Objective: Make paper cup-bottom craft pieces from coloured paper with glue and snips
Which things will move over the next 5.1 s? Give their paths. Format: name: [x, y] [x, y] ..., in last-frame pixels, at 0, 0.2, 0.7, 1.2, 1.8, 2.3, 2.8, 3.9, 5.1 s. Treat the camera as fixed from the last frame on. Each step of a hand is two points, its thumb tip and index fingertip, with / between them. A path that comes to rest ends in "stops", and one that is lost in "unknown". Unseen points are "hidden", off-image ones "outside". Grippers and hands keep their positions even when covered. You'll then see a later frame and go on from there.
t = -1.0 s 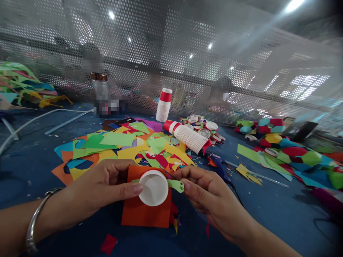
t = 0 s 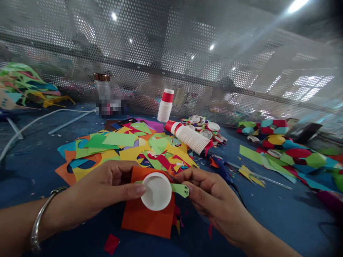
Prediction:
paper cup-bottom craft piece with orange paper and green tabs: [155, 193] [153, 191] [150, 172] [151, 169] [157, 178] [151, 177] hidden [152, 181] [150, 171]
small thread snips: hidden [174, 174] [180, 165] [178, 169] [180, 170] [185, 163] [170, 167] [171, 170] [175, 168]
left hand: [153, 188]/[159, 176] [152, 183]/[159, 172] [143, 165]/[147, 165] [145, 167]/[151, 163] [149, 179]/[158, 165] [147, 170]/[149, 159] unknown
right hand: [181, 183]/[174, 184] [182, 176]/[177, 179] [183, 167]/[185, 180] [181, 172]/[175, 174] [183, 174]/[175, 179] [189, 165]/[185, 173] [165, 171]/[167, 175] [165, 176]/[166, 177] [166, 178]/[172, 178]

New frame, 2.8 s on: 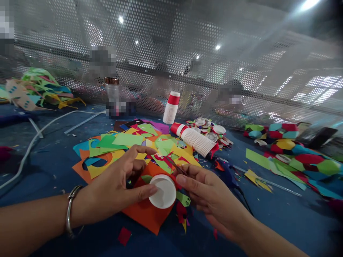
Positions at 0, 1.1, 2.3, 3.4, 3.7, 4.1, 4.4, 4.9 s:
paper cup-bottom craft piece with orange paper and green tabs: hidden [161, 181] [159, 172] [158, 174] [158, 177] [158, 177] [161, 184] [163, 189]
small thread snips: [178, 168] [179, 171] [182, 170] [183, 172] [181, 172] [182, 168] [181, 172] [179, 175]
right hand: [174, 172]/[175, 176] [174, 176]/[174, 177] [174, 179]/[180, 179] [173, 175]/[175, 178] [172, 178]/[176, 183] [174, 172]/[177, 177] [173, 174]/[174, 178] [168, 180]/[170, 181]

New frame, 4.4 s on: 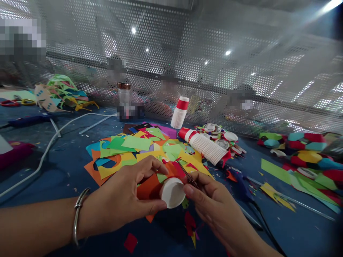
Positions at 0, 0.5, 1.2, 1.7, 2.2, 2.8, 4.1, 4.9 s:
paper cup-bottom craft piece with orange paper and green tabs: [170, 191] [172, 196] [173, 192] [166, 177] [169, 183] [169, 187] [165, 180] [165, 183]
small thread snips: [191, 179] [189, 183] [190, 181] [191, 171] [188, 177] [189, 180] stops
left hand: [169, 204]/[166, 175] [170, 180]/[163, 179] [170, 191]/[161, 167] [163, 181]/[153, 153] [163, 189]/[159, 166] [164, 190]/[160, 169] [159, 179]/[151, 145] [160, 179]/[151, 150]
right hand: [183, 182]/[183, 185] [178, 186]/[179, 188] [180, 183]/[181, 187] [188, 174]/[189, 184] [190, 174]/[195, 194] [189, 177]/[192, 195] [189, 179]/[194, 197] [190, 181]/[196, 201]

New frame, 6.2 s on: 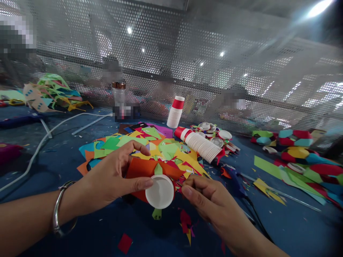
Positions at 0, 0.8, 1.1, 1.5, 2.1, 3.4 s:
paper cup-bottom craft piece with orange paper and green tabs: [159, 188] [158, 192] [157, 192] [159, 187] [160, 180] [161, 182]

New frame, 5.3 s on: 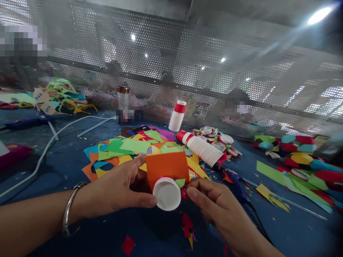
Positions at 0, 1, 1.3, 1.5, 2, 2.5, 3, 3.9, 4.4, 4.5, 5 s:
paper cup-bottom craft piece with orange paper and green tabs: [167, 188] [168, 183] [167, 182] [166, 182] [166, 184] [166, 186] [166, 189] [164, 195] [163, 197] stops
small thread snips: [186, 187] [189, 183] [188, 184] [187, 184] [186, 186] [186, 188] [184, 189] [183, 191] [181, 191] stops
left hand: [158, 200]/[154, 158] [161, 191]/[156, 184] [160, 189]/[155, 183] [160, 186]/[153, 184] [161, 187]/[156, 183] [160, 189]/[156, 184] [157, 192]/[157, 186] [157, 195]/[158, 189] [160, 194]/[157, 189] [161, 193]/[156, 189] [158, 197]/[151, 192]
right hand: [186, 186]/[189, 203] [187, 181]/[190, 199] [188, 182]/[192, 200] [188, 183]/[191, 200] [187, 184]/[192, 201] [187, 185]/[192, 203] [184, 187]/[187, 203] [183, 191]/[184, 206] [182, 192]/[183, 207] stops

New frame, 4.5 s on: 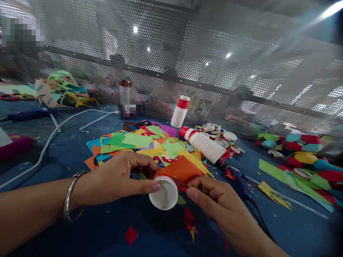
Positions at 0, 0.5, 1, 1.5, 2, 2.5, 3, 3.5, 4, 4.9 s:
left hand: [164, 187]/[159, 183] [161, 191]/[154, 185] [159, 192]/[152, 187] [167, 197]/[162, 190] [160, 194]/[157, 190] [163, 191]/[158, 192] [163, 192]/[159, 194] [164, 190]/[160, 190] [164, 181]/[163, 180] [162, 188]/[165, 185]
right hand: [185, 187]/[186, 201] [184, 188]/[184, 200] [184, 189]/[186, 203] [185, 186]/[186, 200] [189, 181]/[192, 197] [190, 181]/[192, 196] [189, 180]/[192, 197] [190, 181]/[193, 198] [190, 180]/[196, 199] [188, 182]/[192, 200]

